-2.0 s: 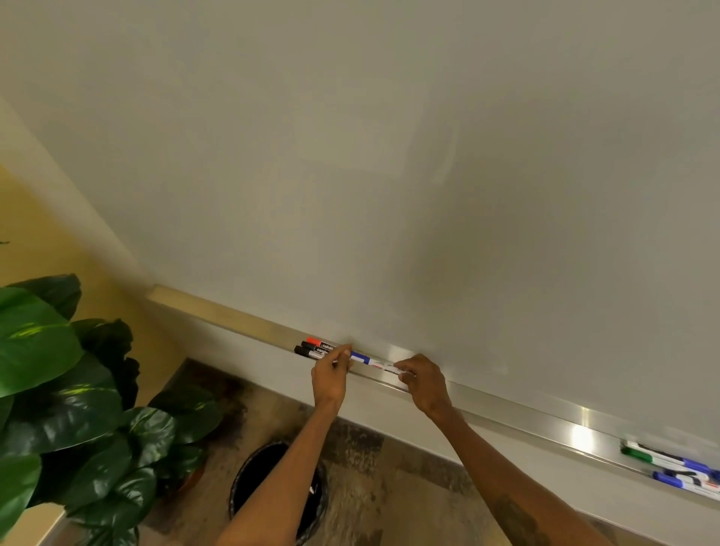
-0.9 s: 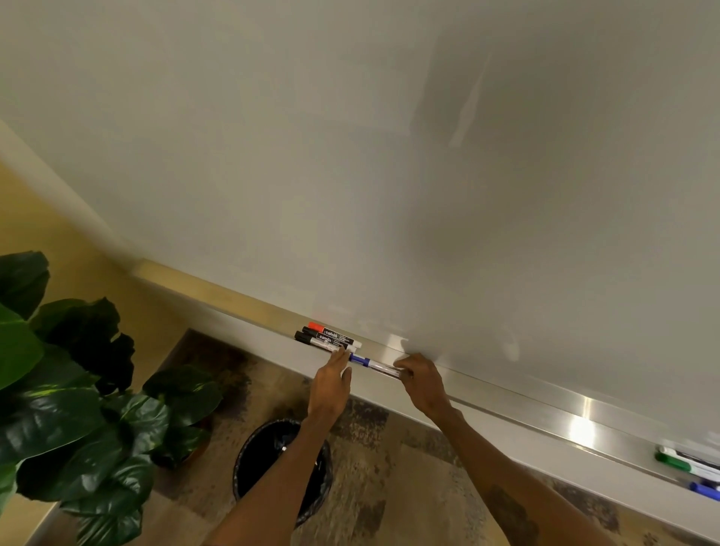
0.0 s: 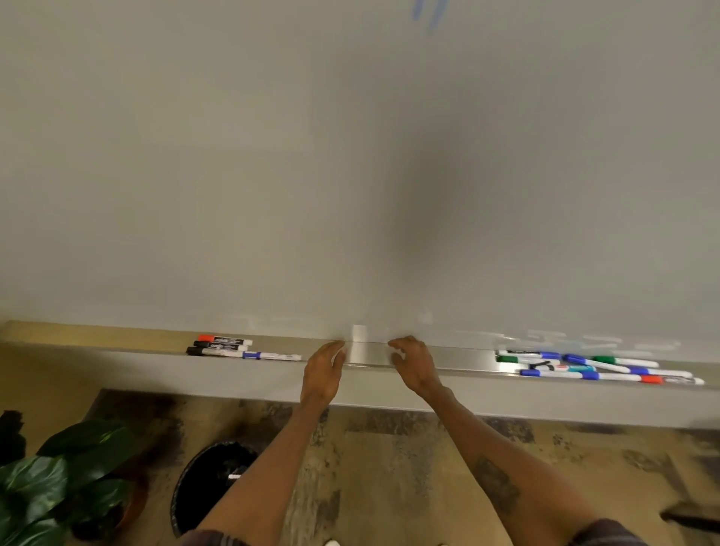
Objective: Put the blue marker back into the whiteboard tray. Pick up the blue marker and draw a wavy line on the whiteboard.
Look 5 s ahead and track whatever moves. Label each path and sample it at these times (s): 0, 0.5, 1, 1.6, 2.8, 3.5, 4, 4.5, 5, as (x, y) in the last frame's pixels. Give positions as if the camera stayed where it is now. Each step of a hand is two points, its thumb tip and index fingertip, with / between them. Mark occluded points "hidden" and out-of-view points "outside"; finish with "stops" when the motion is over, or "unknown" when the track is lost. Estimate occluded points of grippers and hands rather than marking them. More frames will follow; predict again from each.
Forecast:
blue marker with black label: (550, 374) (550, 374) (550, 374) (553, 374) (538, 330) (522, 266) (546, 244) (551, 110) (570, 58)
left hand: (346, 352)/(345, 342) (465, 373)/(462, 362) (522, 382)/(520, 364) (539, 378)/(534, 360) (530, 309)/(529, 303) (514, 241)/(530, 234) (527, 175)/(534, 157) outside outside
right hand: (400, 355)/(394, 345) (535, 371)/(537, 358) (572, 385)/(574, 369) (570, 385)/(565, 370) (536, 325)/(525, 320) (514, 257)/(521, 248) (549, 228)/(544, 211) (570, 100)/(563, 49) (556, 18)/outside

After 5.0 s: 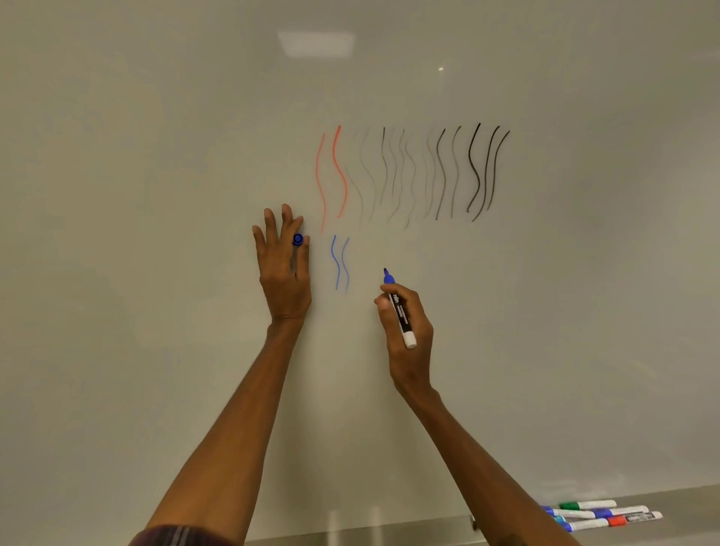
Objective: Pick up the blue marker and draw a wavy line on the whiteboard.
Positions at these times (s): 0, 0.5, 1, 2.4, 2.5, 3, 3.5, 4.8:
blue marker with black label: (399, 311) (371, 287) (367, 324) (347, 342) (342, 350) (330, 366) (316, 382) (236, 511)
left hand: (302, 238)/(293, 218) (301, 240)/(290, 218) (300, 241)/(294, 221) (283, 325)/(278, 312) (283, 338)/(281, 327) (283, 362)/(283, 350) (274, 381)/(272, 369) (200, 518)/(203, 509)
right hand: (387, 300)/(381, 290) (364, 279)/(369, 263) (365, 314)/(367, 302) (350, 340)/(335, 335) (348, 346)/(330, 342) (337, 364)/(327, 363) (321, 382)/(313, 383) (264, 511)/(261, 506)

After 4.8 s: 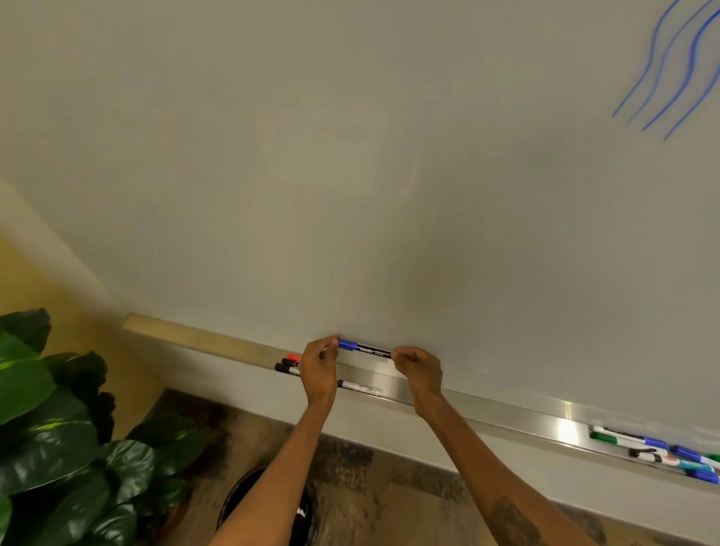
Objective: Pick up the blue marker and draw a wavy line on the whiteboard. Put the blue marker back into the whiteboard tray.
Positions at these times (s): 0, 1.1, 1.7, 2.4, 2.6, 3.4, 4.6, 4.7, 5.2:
blue marker with black label: (366, 349) (359, 380) (356, 381) (349, 379) stops
blue marker with white and black barrel: (628, 436) (628, 436) (628, 436) (628, 436) (628, 436) (628, 436) (613, 436) (613, 436) (626, 429)
left hand: (336, 345)/(337, 338) (329, 390)/(331, 381) (331, 393)/(333, 384) (346, 386)/(349, 377) (374, 384)/(376, 376) (547, 422)/(546, 411) (608, 440)/(612, 437) (609, 441)/(608, 434) (621, 429)/(617, 425)
right hand: (394, 359)/(392, 355) (386, 381)/(384, 381) (386, 386)/(380, 384) (401, 386)/(397, 379) (422, 388)/(420, 380) (616, 438)/(615, 425) (670, 454)/(671, 449) (669, 453)/(671, 448) (690, 438)/(695, 435)

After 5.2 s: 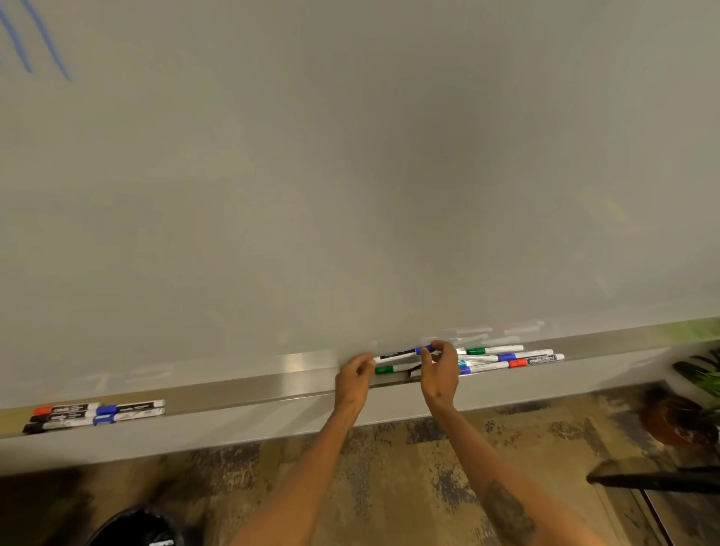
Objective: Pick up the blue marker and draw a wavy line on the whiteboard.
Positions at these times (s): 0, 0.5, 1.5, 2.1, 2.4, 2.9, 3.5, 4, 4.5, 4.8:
blue marker with white and black barrel: (402, 353) (383, 326) (299, 264) (275, 240) (252, 177) (170, 76) (146, 32) (87, 4) (150, 70) (160, 78)
left hand: (371, 363)/(373, 359) (358, 354)/(361, 350) (247, 247)/(277, 248) (185, 207)/(223, 201) (12, 74)/(20, 46) outside outside outside outside outside
right hand: (424, 350)/(430, 345) (390, 317)/(396, 311) (263, 264)/(278, 254) (212, 235)/(227, 248) (178, 173)/(201, 105) (57, 44)/outside outside outside (12, 36)/outside (62, 61)/(45, 9)

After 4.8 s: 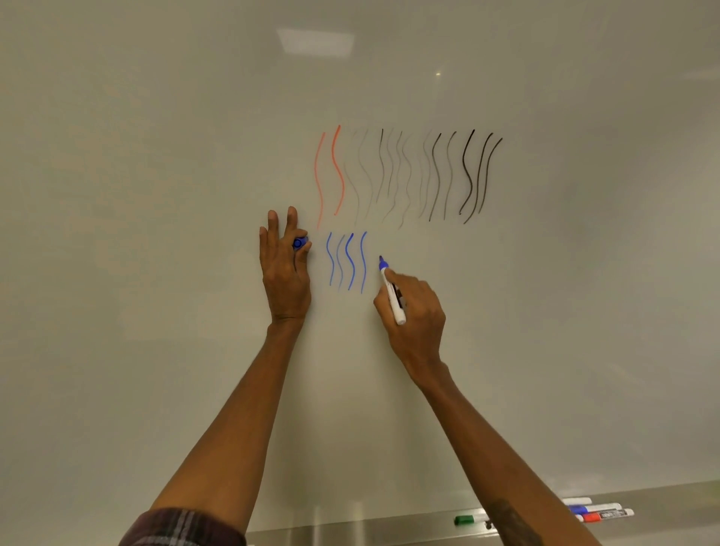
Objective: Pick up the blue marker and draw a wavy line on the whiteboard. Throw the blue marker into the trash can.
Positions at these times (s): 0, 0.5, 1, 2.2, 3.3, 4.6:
blue marker with white and black barrel: (393, 293) (391, 327) (341, 344) (267, 386) (110, 509) outside
left hand: (303, 240)/(287, 217) (294, 257)/(296, 250) (283, 320)/(279, 309) (222, 377)/(230, 364) (70, 506)/(77, 493) outside
right hand: (393, 293)/(394, 279) (384, 325)/(380, 315) (348, 339)/(332, 335) (275, 386)/(260, 382) (126, 503)/(121, 503) outside

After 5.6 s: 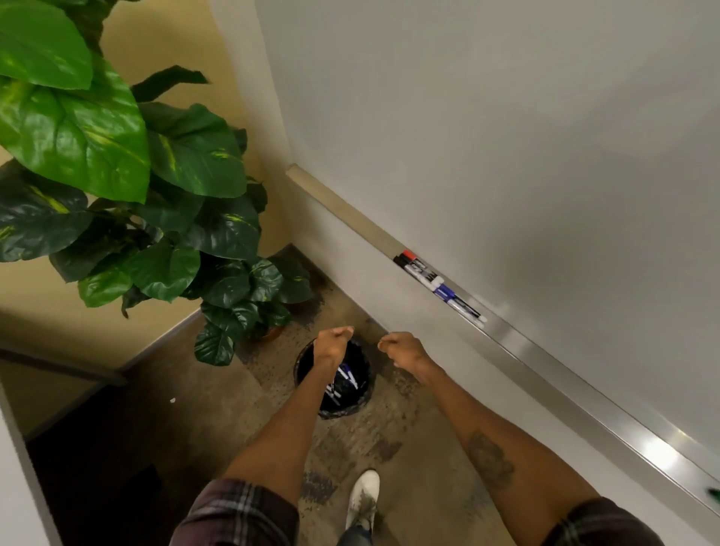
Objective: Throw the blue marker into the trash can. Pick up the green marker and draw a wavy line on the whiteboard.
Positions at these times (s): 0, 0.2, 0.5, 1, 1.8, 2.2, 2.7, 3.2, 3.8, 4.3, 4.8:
left hand: (355, 331)/(355, 333) (406, 336)/(405, 334) (508, 355)/(501, 351) (699, 461)/(691, 451) outside outside outside outside outside outside outside
right hand: (383, 346)/(381, 348) (430, 350)/(427, 349) (534, 375)/(528, 375) outside outside outside outside outside outside outside outside

